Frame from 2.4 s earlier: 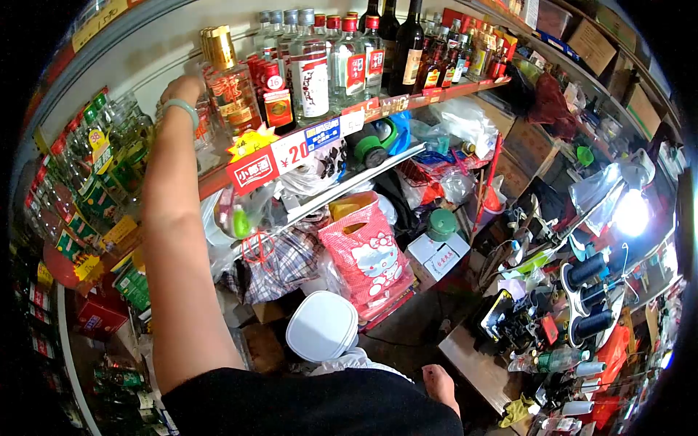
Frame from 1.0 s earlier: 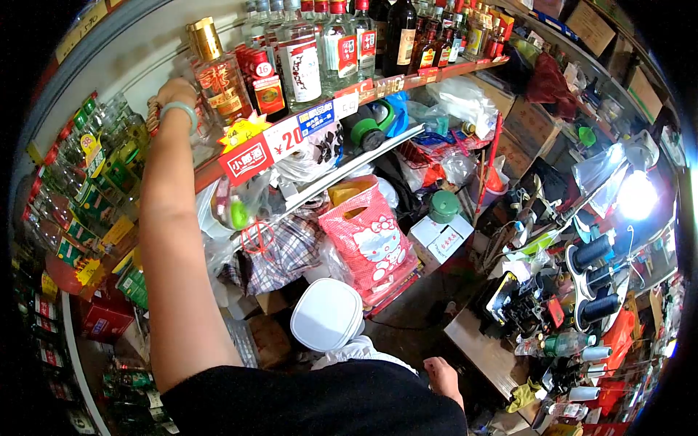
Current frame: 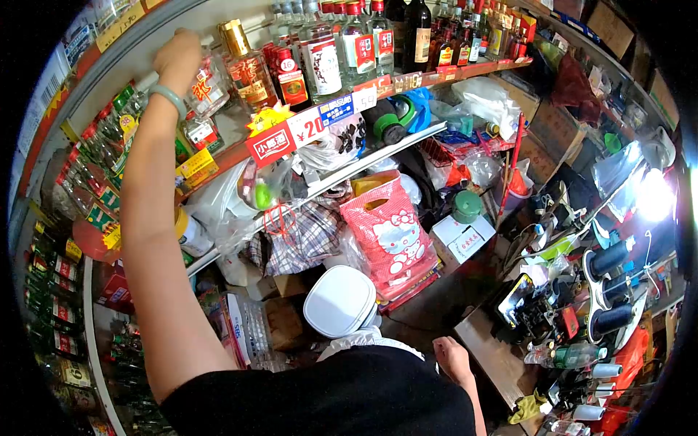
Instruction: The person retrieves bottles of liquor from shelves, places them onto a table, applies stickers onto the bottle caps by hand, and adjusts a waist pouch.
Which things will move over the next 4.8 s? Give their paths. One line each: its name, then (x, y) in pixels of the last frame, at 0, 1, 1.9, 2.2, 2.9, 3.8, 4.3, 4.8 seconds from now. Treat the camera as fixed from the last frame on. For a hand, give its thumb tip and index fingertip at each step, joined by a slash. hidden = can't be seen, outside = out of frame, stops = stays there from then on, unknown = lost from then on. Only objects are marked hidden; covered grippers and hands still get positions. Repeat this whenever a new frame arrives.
small clear white-capped bottle: (207, 85) (508, 334) (533, 380) (544, 371) stops
small clear white-capped bottle: hidden (492, 344) (524, 375) (527, 373) (522, 373) (522, 390) (541, 379) (542, 373)
small clear white-capped bottle: hidden (476, 347) (518, 372) (521, 369) hidden (525, 366) (532, 367) (541, 359)
left hand: (184, 37)/(177, 37) (507, 327)/(516, 309) (526, 380)/(535, 371) (529, 377)/(535, 368) (531, 373)/(539, 367) (524, 360)/(528, 360) (532, 362)/(533, 362) (540, 357)/(540, 356)
right hand: (437, 345)/(436, 344) (494, 366)/(508, 347) (528, 379)/(535, 380) (541, 371)/(547, 373) (510, 372)/(526, 371) (514, 392)/(531, 389) (535, 381)/(546, 380) (535, 377)/(544, 379)

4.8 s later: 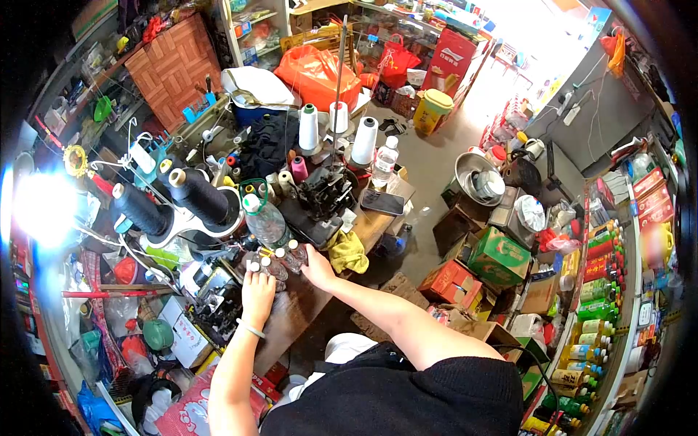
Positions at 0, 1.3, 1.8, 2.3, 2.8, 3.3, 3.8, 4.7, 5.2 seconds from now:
pair of small red-capped liquor bottles: hidden hidden hidden hidden hidden hidden hidden (270, 380) (303, 308)
right hand: (302, 265)/(305, 247) (284, 382)/(283, 378) (278, 409)/(278, 405) (295, 402)/(292, 399) (284, 409)/(282, 407) (290, 407)/(288, 405) (283, 398)/(281, 396) (292, 360)/(277, 344) (301, 312)/(291, 296)

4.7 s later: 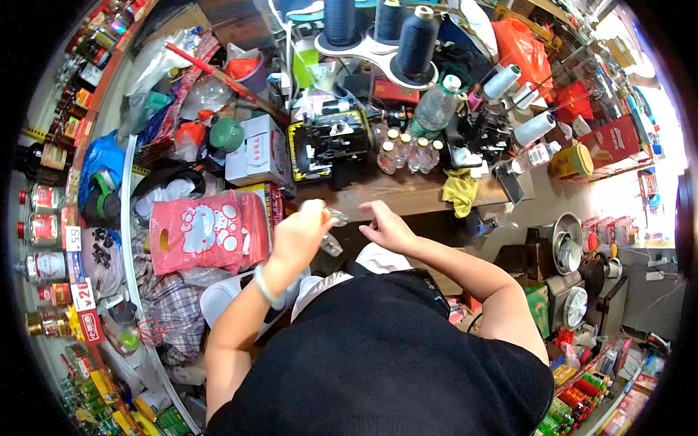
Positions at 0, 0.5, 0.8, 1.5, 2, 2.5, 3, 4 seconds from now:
pair of small red-capped liquor bottles: (330, 230) (396, 201) (392, 188) (377, 179) stops
left hand: (337, 222)/(321, 213) (407, 193)/(405, 184) (397, 185)/(399, 164) (372, 186)/(375, 164) (374, 183)/(376, 156) (310, 232)/(294, 214) (169, 304)/(163, 302) (55, 356)/(58, 370)
right hand: (362, 230)/(362, 207) (397, 202)/(399, 182) (393, 192)/(398, 172) (379, 190)/(388, 174) (380, 189)/(390, 174) (404, 216)/(404, 210) (372, 223)/(373, 220) (339, 243)/(339, 238)

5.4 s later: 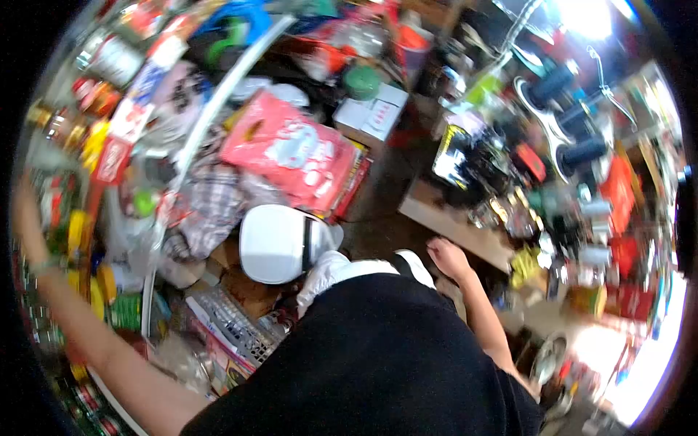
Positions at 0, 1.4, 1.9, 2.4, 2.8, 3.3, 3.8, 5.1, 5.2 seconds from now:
bunch of three red-capped liquor bottles: (55, 202) (483, 228) (477, 227) (470, 218) (465, 217) (454, 217) stops
left hand: (29, 173)/(27, 176) (471, 231)/(476, 221) (469, 229)/(478, 218) (464, 231)/(480, 206) (461, 232)/(468, 200) (442, 225)/(438, 209) (434, 228)/(435, 203) (47, 161)/(44, 170) (51, 156)/(48, 168)
right hand: (431, 251)/(431, 247) (459, 243)/(470, 228) (460, 233)/(473, 224) (457, 233)/(465, 229) (438, 235)/(438, 237) (435, 232)/(433, 235) (437, 230)/(434, 230) (428, 250)/(428, 252) (430, 256)/(430, 259)

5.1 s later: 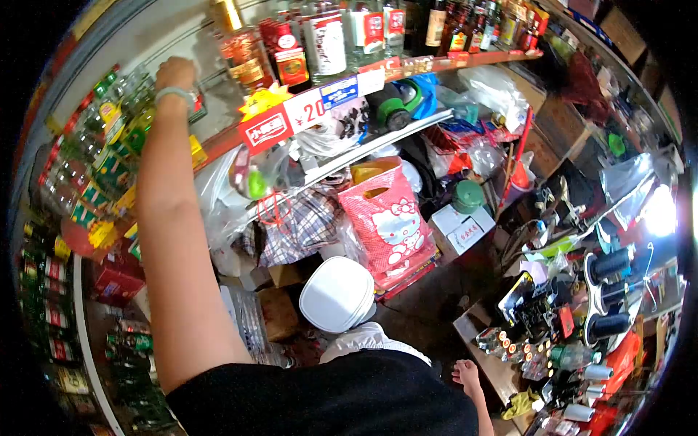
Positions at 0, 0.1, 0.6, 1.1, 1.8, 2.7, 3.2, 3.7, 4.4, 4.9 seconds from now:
bunch of three red-capped liquor bottles: (194, 101) (192, 102) (186, 105) (182, 97) (171, 91) (429, 307) (526, 396) (519, 387) (521, 381) (521, 378)
left hand: (189, 62)/(177, 66) (191, 61)/(179, 68) (184, 83)/(176, 88) (186, 72)/(177, 76) (170, 59)/(158, 62) (457, 296)/(446, 271) (525, 400)/(532, 389) (523, 389)/(530, 382) (517, 388)/(537, 380) (519, 414)/(531, 409)
right hand: (458, 361)/(456, 363) (456, 367)/(454, 369) (448, 368)/(446, 371) (445, 375)/(444, 377) (450, 373)/(449, 374) (463, 371)/(461, 370) (503, 402)/(509, 394) (510, 390)/(521, 386) (508, 388)/(521, 381) outside/(474, 435)

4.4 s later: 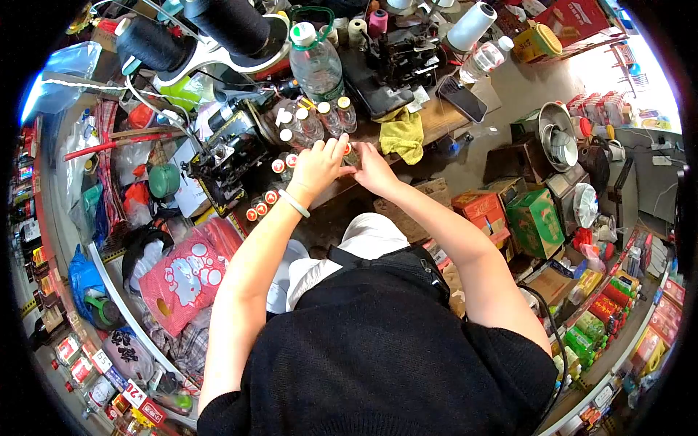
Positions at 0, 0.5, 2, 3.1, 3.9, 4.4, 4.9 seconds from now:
left hand: (351, 168)/(345, 134) (375, 207)/(375, 184) (373, 268)/(364, 256) (386, 284)/(404, 277) (385, 291)/(405, 285) (387, 292)/(405, 282) (385, 288)/(400, 279)
right hand: (355, 170)/(353, 144) (422, 222)/(423, 220) (427, 288)/(446, 271) (421, 279)/(432, 252) (412, 266)/(415, 255) (407, 268)/(407, 247) (405, 264)/(406, 245)

